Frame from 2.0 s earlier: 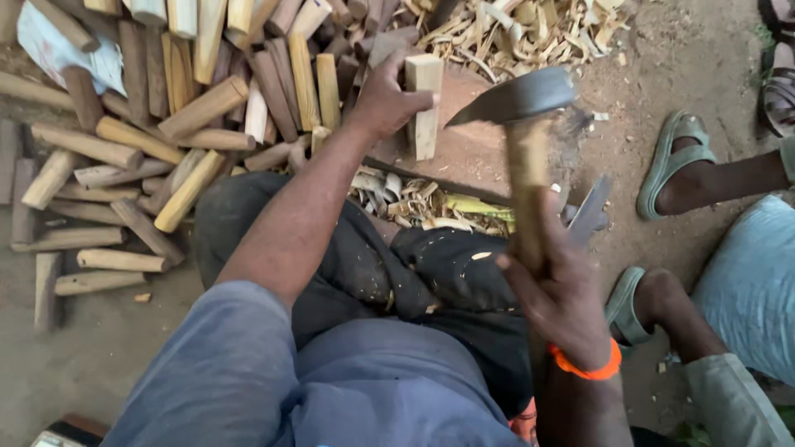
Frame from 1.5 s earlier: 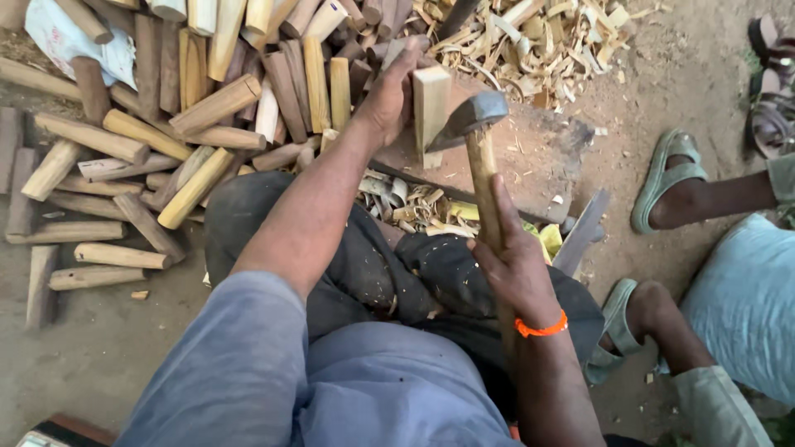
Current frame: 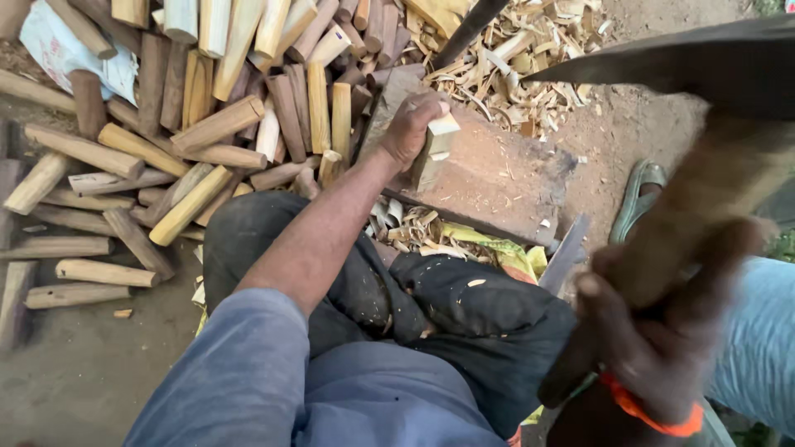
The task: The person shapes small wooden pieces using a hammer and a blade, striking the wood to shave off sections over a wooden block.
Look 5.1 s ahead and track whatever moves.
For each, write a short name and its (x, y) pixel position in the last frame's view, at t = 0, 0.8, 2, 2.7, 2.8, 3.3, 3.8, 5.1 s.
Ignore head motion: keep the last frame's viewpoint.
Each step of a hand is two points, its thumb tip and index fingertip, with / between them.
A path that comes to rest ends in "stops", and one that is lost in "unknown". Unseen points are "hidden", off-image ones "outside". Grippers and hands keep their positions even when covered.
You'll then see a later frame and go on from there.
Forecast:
adze hammer with wooden handle: (696, 180) (591, 194) (704, 291) (479, 199) (486, 191) (485, 198) (488, 203) (622, 201)
right hand: (566, 279)/(661, 214) (522, 275)/(547, 244) (595, 298)/(641, 246) (485, 265)/(510, 202) (482, 262)/(506, 196) (488, 264)/(512, 192) (496, 266)/(523, 197) (542, 282)/(610, 220)

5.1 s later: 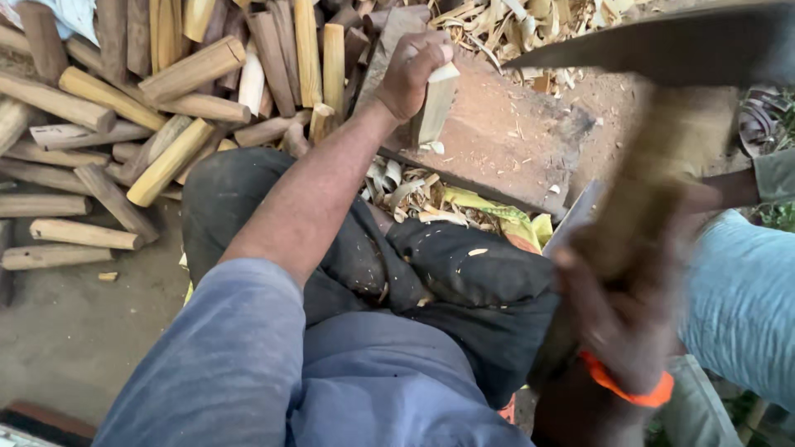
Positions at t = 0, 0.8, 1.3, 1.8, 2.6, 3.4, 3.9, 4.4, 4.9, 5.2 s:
adze hammer with wooden handle: (652, 168) (460, 174) (336, 134) (500, 194) (494, 197) (506, 196) stops
pale wooden piece: (435, 106) (420, 102) (204, 61) (422, 57) (447, 60) (479, 57) (447, 92) (437, 95) (458, 105) (457, 74)
left hand: (443, 52)/(454, 67) (411, 34)/(421, 46) (195, 29)/outside outside/(437, 9) (461, 33)/(464, 6) (444, 93)/(460, 37) (439, 104)/(456, 71) (420, 115)/(438, 75) (433, 121)/(453, 97) (456, 104)/(455, 55)
right hand: (551, 255)/(636, 188) (459, 244)/(474, 171) (359, 217)/(378, 135) (478, 249)/(529, 188) (470, 250)/(522, 189) (479, 251)/(531, 189) (482, 251)/(531, 188) (484, 255)/(533, 192) (480, 256)/(528, 193) (483, 253)/(535, 187)

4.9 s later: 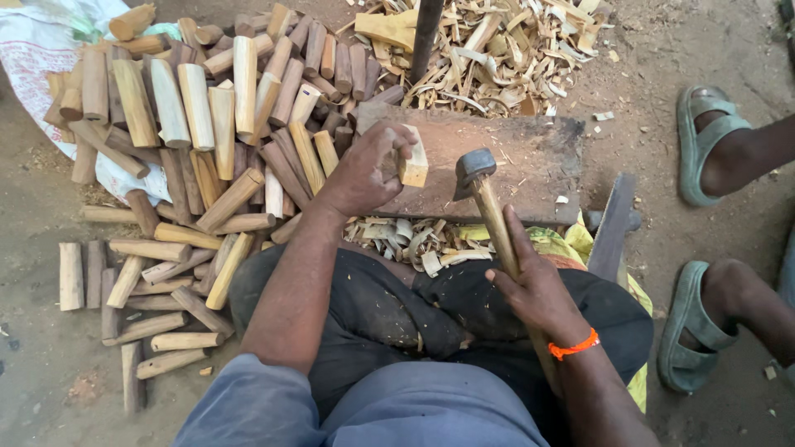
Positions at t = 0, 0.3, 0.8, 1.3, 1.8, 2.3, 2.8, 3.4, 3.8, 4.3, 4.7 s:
adze hammer with wooden handle: (491, 214) (492, 211) (494, 212) (493, 209) (520, 198) (507, 188) (502, 185) (468, 205) (509, 225) (490, 228) (471, 236)
pale wooden piece: (412, 158) (403, 135) (394, 122) (398, 149) (423, 178) (430, 180) (428, 175) (415, 162) (436, 183) (452, 180) (443, 184)
left hand: (401, 176)/(402, 155) (414, 156)/(394, 123) (385, 90)/(381, 87) (389, 105)/(405, 106) (424, 134)/(434, 141) (429, 136)/(438, 149) (427, 130)/(437, 145) (429, 140)/(434, 133) (443, 159)/(448, 149) (453, 147)/(455, 145) (445, 139)/(452, 150)
right hand: (489, 274)/(511, 203) (491, 271)/(515, 197) (490, 273)/(515, 200) (490, 269)/(514, 195) (512, 266)/(538, 187) (503, 253)/(523, 170) (499, 254)/(521, 172) (476, 267)/(475, 200) (505, 287)/(510, 217) (492, 282)/(505, 214) (487, 287)/(489, 217)

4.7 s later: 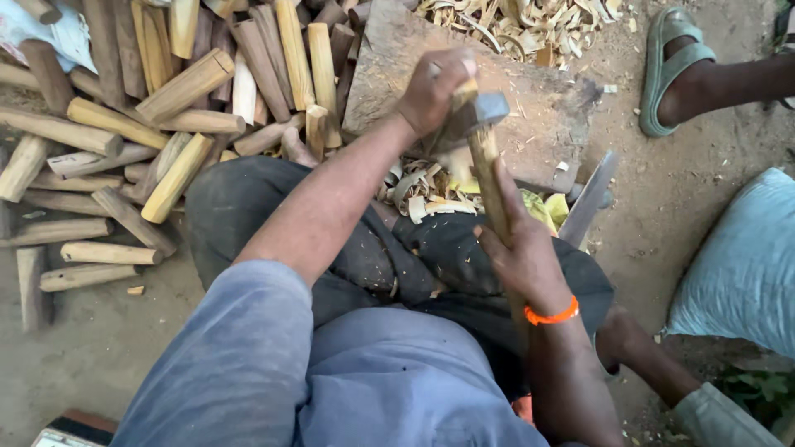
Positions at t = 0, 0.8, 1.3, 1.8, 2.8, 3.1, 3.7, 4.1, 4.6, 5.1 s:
adze hammer with wooden handle: (487, 174) (563, 170) (520, 170) (491, 156) (521, 167) stops
pale wooden piece: (452, 114) (451, 98) (436, 96) (442, 86) (439, 74) (444, 71) (459, 79) (476, 62) (434, 69) (434, 81)
left hand: (471, 61)/(471, 78) (464, 44)/(459, 56) (449, 24)/(458, 44) (458, 32)/(460, 46) (434, 13)/(459, 2) (446, 18)/(467, 6) (477, 55)/(464, 37) (448, 104)/(468, 39) (461, 72)/(457, 25) (446, 18)/(459, 27)
right hand: (486, 232)/(515, 156) (519, 230)/(578, 160) (502, 217)/(542, 152) (479, 228)/(508, 152) (500, 220)/(541, 155) (500, 219)/(543, 153) (495, 216)/(537, 152) (500, 220)/(539, 155) (501, 218)/(543, 154) (502, 214)/(541, 147)

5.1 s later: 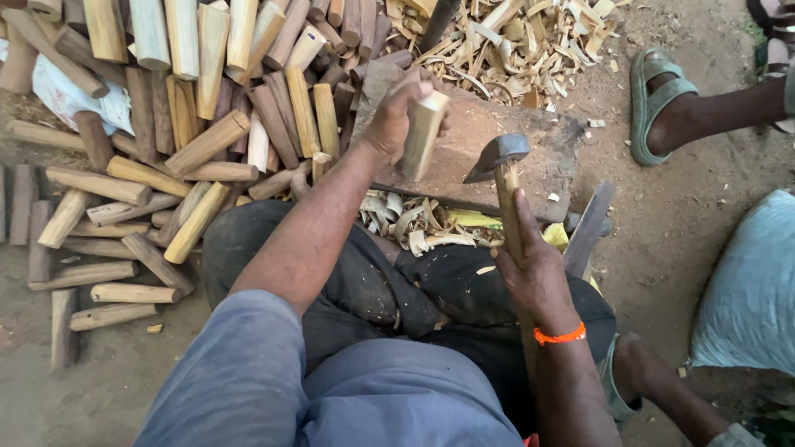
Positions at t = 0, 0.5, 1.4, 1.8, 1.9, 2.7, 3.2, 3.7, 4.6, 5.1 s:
adze hammer with wooden handle: (508, 202) (549, 192) (649, 187) (601, 179) (638, 184) (516, 184) (506, 186) (495, 201) (472, 190) (463, 192)
pale wooden piece: (421, 137) (427, 134) (433, 142) (433, 136) (432, 143) (436, 142) (439, 142) (441, 142) (434, 125) (425, 123)
left hand: (425, 85)/(439, 89) (433, 89)/(450, 100) (444, 104)/(459, 114) (446, 110)/(454, 116) (440, 102)/(457, 113) (452, 102)/(461, 112) (457, 105)/(462, 110) (449, 102)/(454, 101) (434, 82)/(451, 91) (425, 74)/(442, 81)
right hand: (495, 251)/(524, 188) (505, 249)/(561, 175) (560, 255)/(676, 171) (543, 246)/(614, 161) (539, 236)/(613, 149) (498, 238)/(537, 159) (495, 247)/(527, 169) (487, 258)/(505, 181) (470, 243)/(488, 173) (462, 245)/(477, 175)

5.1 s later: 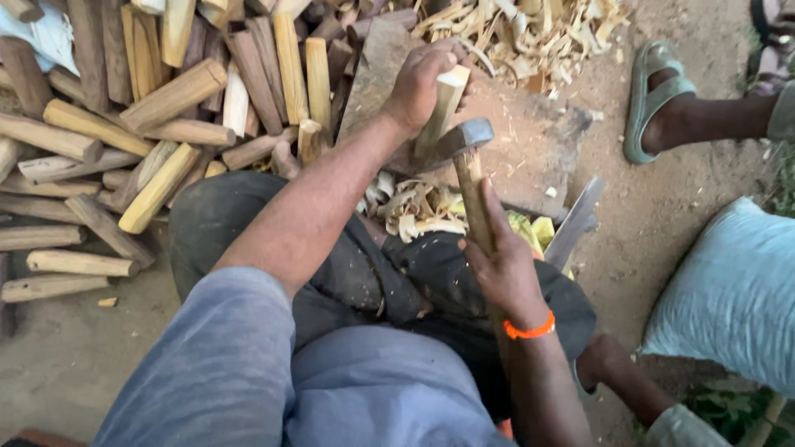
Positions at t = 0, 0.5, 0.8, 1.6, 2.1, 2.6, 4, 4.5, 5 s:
adze hammer with wooden handle: (472, 192) (533, 194) (516, 186) (688, 207) (721, 213) (699, 219) (678, 217) (627, 206) (597, 199)
pale wooden piece: (440, 114) (440, 123) (442, 130) (441, 132) (444, 130) (442, 134) (446, 131) (440, 123) (440, 122)
left hand: (449, 62)/(464, 72) (451, 66)/(462, 89) (449, 69)/(463, 90) (454, 86)/(467, 108) (458, 84)/(471, 106) (457, 85)/(469, 108) (455, 92)/(468, 101) (449, 78)/(466, 89) (447, 80)/(467, 90)
right hand: (463, 246)/(491, 177) (501, 256)/(545, 187) (503, 243)/(559, 171) (584, 268)/(725, 193) (593, 269)/(747, 204) (588, 269)/(732, 211) (579, 272)/(694, 212) (555, 263)/(656, 203) (530, 252)/(611, 182)

